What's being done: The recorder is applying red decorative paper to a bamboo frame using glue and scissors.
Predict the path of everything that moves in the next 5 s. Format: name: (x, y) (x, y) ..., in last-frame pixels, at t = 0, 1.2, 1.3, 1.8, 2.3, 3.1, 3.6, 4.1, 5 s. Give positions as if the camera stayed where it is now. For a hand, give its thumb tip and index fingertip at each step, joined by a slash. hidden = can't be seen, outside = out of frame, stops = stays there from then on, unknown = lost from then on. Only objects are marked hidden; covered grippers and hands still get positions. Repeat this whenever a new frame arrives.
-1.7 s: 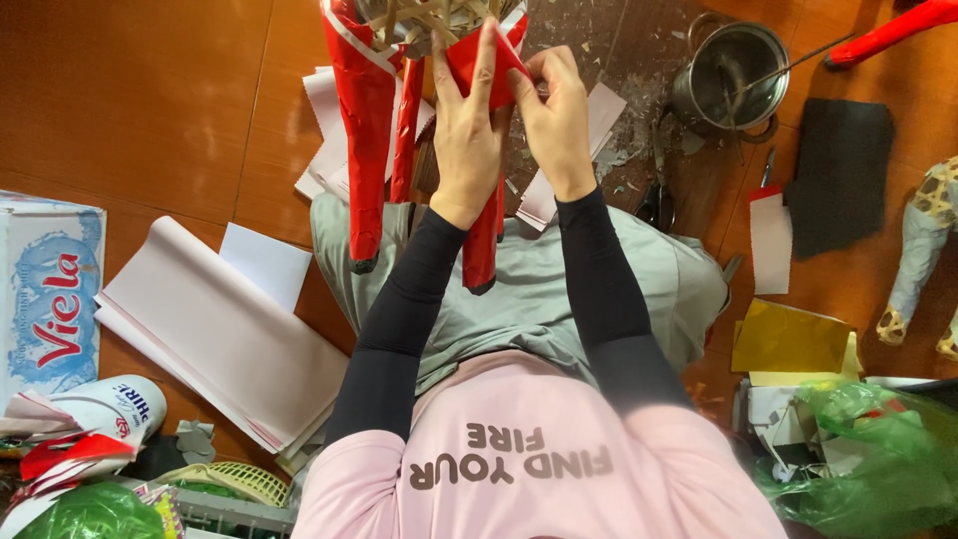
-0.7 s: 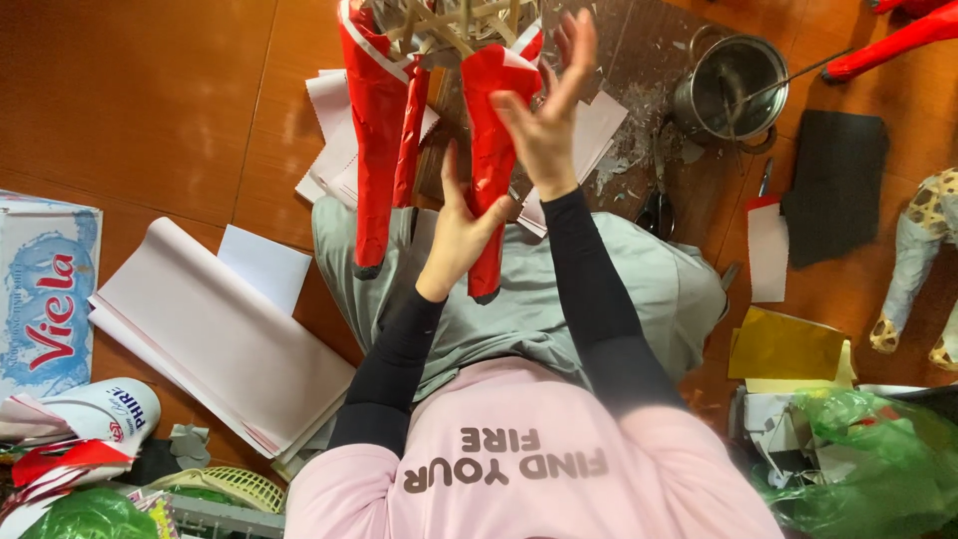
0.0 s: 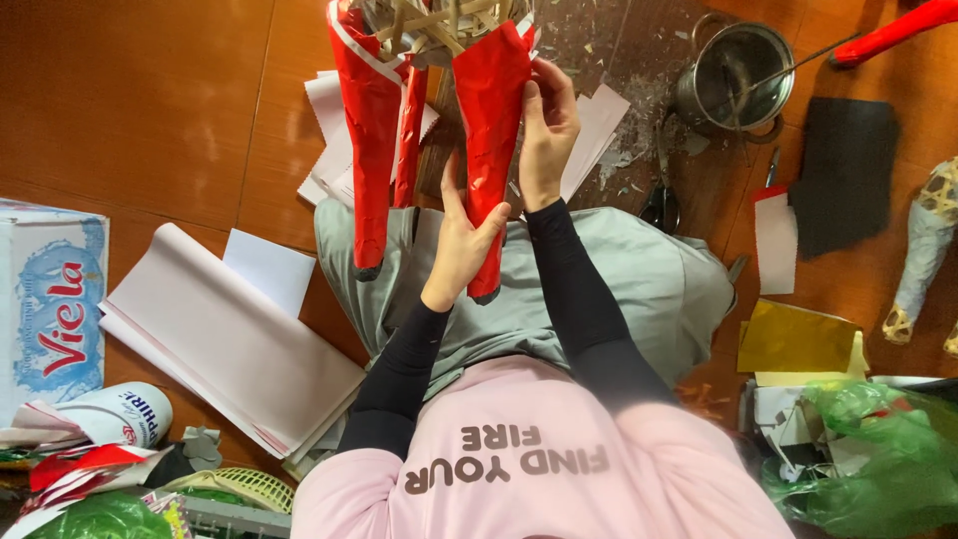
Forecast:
red paper strip with white back: (593, 132) (593, 132) (591, 133) (594, 145) (574, 173) (542, 191) (531, 189) (533, 194) (547, 191)
thin glue brush: (793, 67) (793, 67) (787, 71) (768, 81) (759, 86) (563, 176) (544, 174) (565, 240) (562, 191)
left hand: (504, 207)/(448, 156) (437, 196)/(458, 178) (434, 202)/(466, 190) (515, 201)/(528, 209) (514, 225)/(523, 223) (515, 235)/(523, 229) (511, 236)/(521, 229) (510, 239)/(519, 235) (511, 239)/(526, 234)
right hand: (533, 85)/(541, 59) (522, 174)/(524, 177) (520, 196)/(536, 189) (527, 224)/(531, 207) (717, 136)/(736, 105) (579, 222)/(567, 202) (563, 234)/(555, 204) (581, 300)/(569, 283) (570, 250)/(556, 224)

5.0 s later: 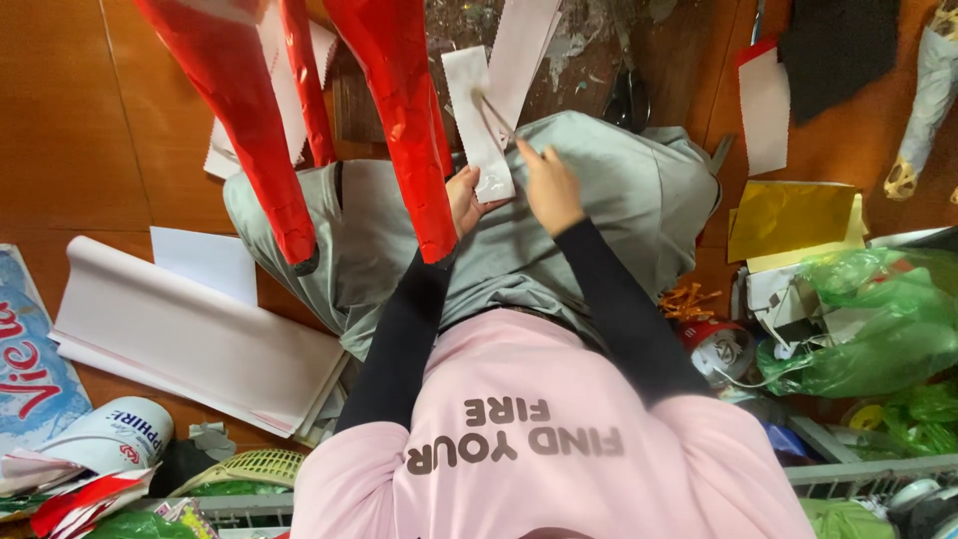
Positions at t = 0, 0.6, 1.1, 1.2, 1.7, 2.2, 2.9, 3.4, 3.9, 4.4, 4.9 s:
bamboo horse frame with red legs: (299, 27) (299, 27) (299, 27) (299, 27) (299, 27) (299, 27) (299, 27) (299, 27) (299, 27) outside outside
red paper strip with white back: (477, 124) (479, 125) (488, 123) (492, 123) (551, 141) (539, 198) outside outside stops
thin glue brush: (498, 118) (508, 88) (565, 42) (582, 28) outside stops
left hand: (475, 165)/(491, 156) (475, 165)/(487, 158) (484, 149)/(500, 138) (486, 143)/(503, 130) (512, 153)/(511, 134) (497, 206)/(491, 201) outside outside outside outside outside
right hand: (539, 171)/(517, 142) (544, 139)/(529, 110) (670, 41)/(681, 2) (602, 97)/(603, 57) (580, 166)/(577, 160) (539, 183)/(544, 155) outside outside outside outside outside

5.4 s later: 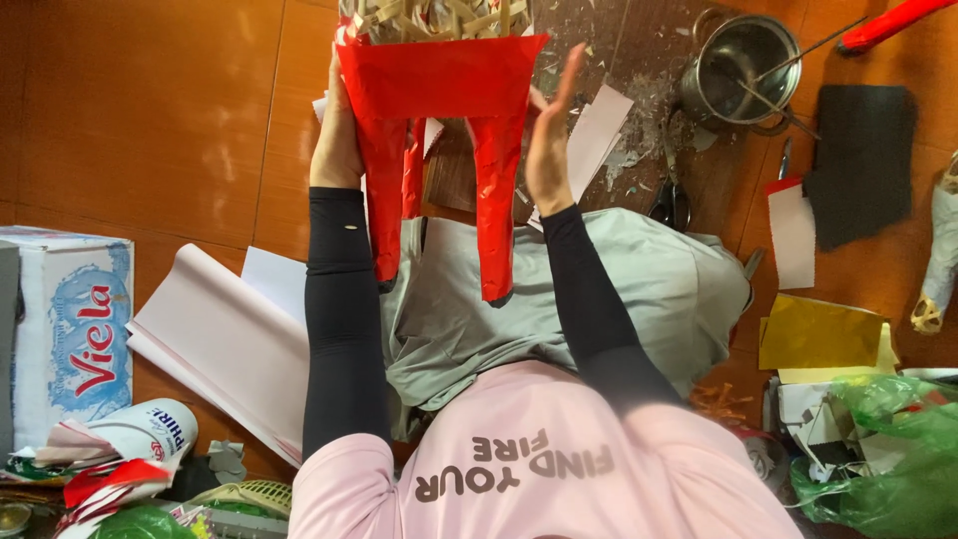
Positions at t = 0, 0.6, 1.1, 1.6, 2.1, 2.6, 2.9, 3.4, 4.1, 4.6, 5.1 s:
bamboo horse frame with red legs: (437, 90) (435, 87) (444, 91) (402, 100) stops
red paper strip with white back: (439, 79) (435, 77) (442, 79) (409, 85) stops
red paper strip with white back: (596, 138) (596, 138) (596, 138) (577, 160) (555, 164) (564, 160) (557, 164) (514, 181) (509, 193) (512, 198) (517, 202)
thin glue brush: (801, 55) (801, 55) (801, 55) (801, 55) (801, 55) (808, 45) (794, 51) (526, 158) (515, 264) (543, 219) (548, 170)
left hand: (331, 57)/(380, 54) (328, 56)/(374, 55) (315, 65)/(393, 67) (479, 275)/(495, 266) (523, 207)/(532, 209) (519, 210)/(515, 197) (515, 208)/(509, 201) (516, 218)/(511, 215) (509, 233)/(519, 229) (504, 237)/(519, 234) (508, 241)/(521, 236)
right hand: (557, 112)/(572, 53) (542, 88)/(528, 46) (547, 93)/(545, 50) (537, 206)/(547, 201) (550, 217)/(550, 208) (745, 112)/(753, 108) (731, 131)/(730, 128) (582, 195)/(574, 183) (574, 316)/(569, 299) (577, 293)/(566, 259) (553, 220)/(550, 200)

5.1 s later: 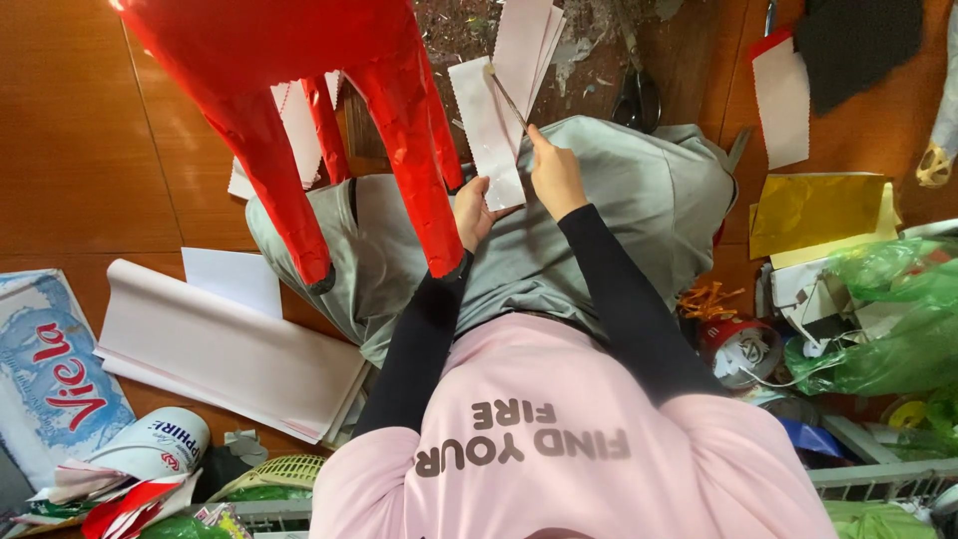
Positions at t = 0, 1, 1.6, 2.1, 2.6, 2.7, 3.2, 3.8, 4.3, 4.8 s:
bamboo horse frame with red legs: (299, 52) (299, 52) (299, 52) (299, 52) (299, 52) (299, 52) (299, 52) outside outside outside
red paper strip with white back: (486, 135) (494, 135) (513, 139) (574, 166) (487, 127) (433, 99) outside outside outside outside
thin glue brush: (509, 100) outside outside stops
left hand: (486, 177)/(500, 168) (489, 172)/(508, 165) (504, 165)/(521, 166) (540, 192)/(516, 155) (418, 145)/(401, 136) (320, 123)/(299, 113) outside outside outside outside
right hand: (532, 148)/(524, 123) outside (674, 23)/outside (578, 168)/(573, 158) (541, 138)/(537, 120) (548, 92)/(542, 81) outside outside outside outside

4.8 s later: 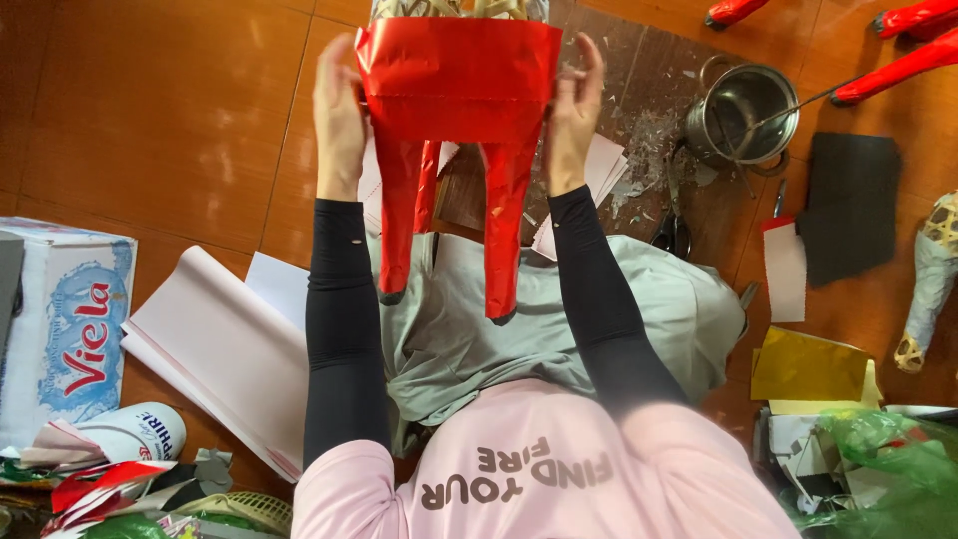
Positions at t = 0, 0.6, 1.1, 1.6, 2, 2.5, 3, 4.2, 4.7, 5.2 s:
bamboo horse frame with red legs: (458, 105) (460, 111) (455, 115) (465, 109) (460, 108) (462, 111) (464, 111) (461, 106) (467, 107) (454, 131)
red paper strip with white back: (455, 120) (462, 124) (458, 125) (464, 122) (458, 120) (462, 125) (463, 124) (441, 123) (438, 124) (424, 129)
red paper strip with white back: (460, 58) (463, 65) (456, 67) (465, 64) (463, 58) (468, 64) (465, 64) (442, 69) (440, 77) (431, 78)
red paper strip with white back: (599, 168) (599, 168) (599, 168) (599, 168) (599, 168) (599, 168) (599, 168) (599, 168) (599, 168) (572, 193)
left hand: (342, 66)/(345, 33) (357, 55)/(381, 47) (354, 59)/(386, 49) (340, 74)/(345, 55) (366, 85)/(367, 70) (371, 77)/(367, 25) (353, 81)/(363, 34) (320, 78)/(344, 55) (304, 96)/(345, 78) (449, 341)/(463, 339)
right hand: (564, 71)/(584, 35) (572, 96)/(548, 67) (553, 87)/(556, 40) (579, 102)/(579, 48) (569, 98)/(562, 49) (570, 100)/(566, 49) (573, 92)/(571, 43) (541, 104)/(538, 53) (530, 110)/(553, 69) (552, 227)/(558, 223)

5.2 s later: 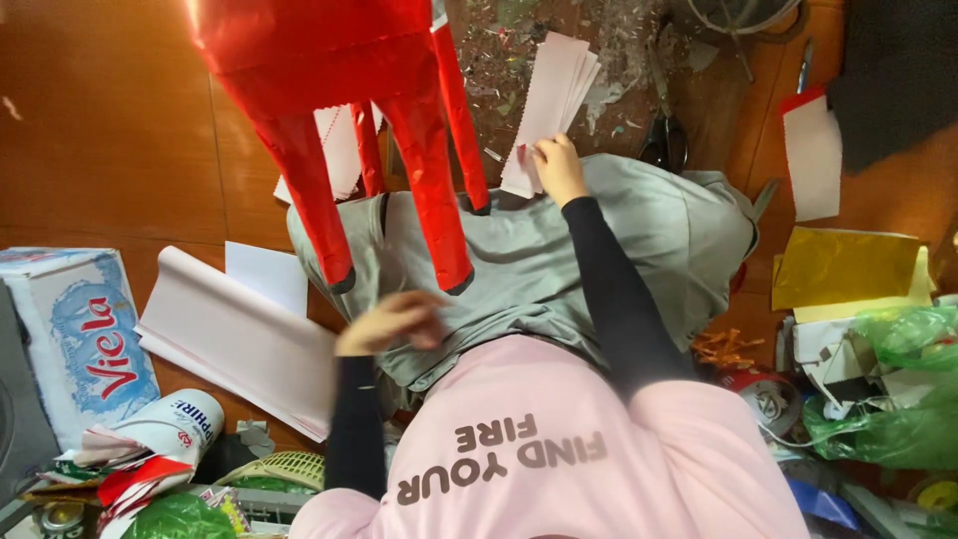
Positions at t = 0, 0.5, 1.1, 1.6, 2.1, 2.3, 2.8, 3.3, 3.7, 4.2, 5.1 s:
red paper strip with white back: (545, 108) (539, 114) (524, 130) (518, 142) (506, 153) (504, 150) (505, 151) (507, 151) (506, 145) (514, 141) (374, 66)
thin glue brush: outside outside outside (542, 122) (516, 219) (539, 240) (529, 190) (525, 120) (670, 20) (686, 10) outside
left hand: (423, 303)/(441, 296) (523, 147)/(537, 146) (521, 174)/(529, 157) (519, 187)/(525, 172) (504, 191)/(517, 186) (500, 189)/(516, 184) (500, 193)/(517, 188) (503, 193)/(520, 186) (500, 184)/(517, 177) (505, 159)/(524, 149) (265, 87)/(234, 80)
right hand: (529, 152)/(535, 146) (558, 157)/(561, 134) (753, 17)/(740, 23) (595, 150)/(581, 133) (565, 251)/(554, 234) (582, 284)/(571, 264) (568, 241)/(559, 208) (547, 173)/(541, 144) (670, 67)/(669, 46) (559, 174)/(536, 158) (528, 47)/(523, 37)

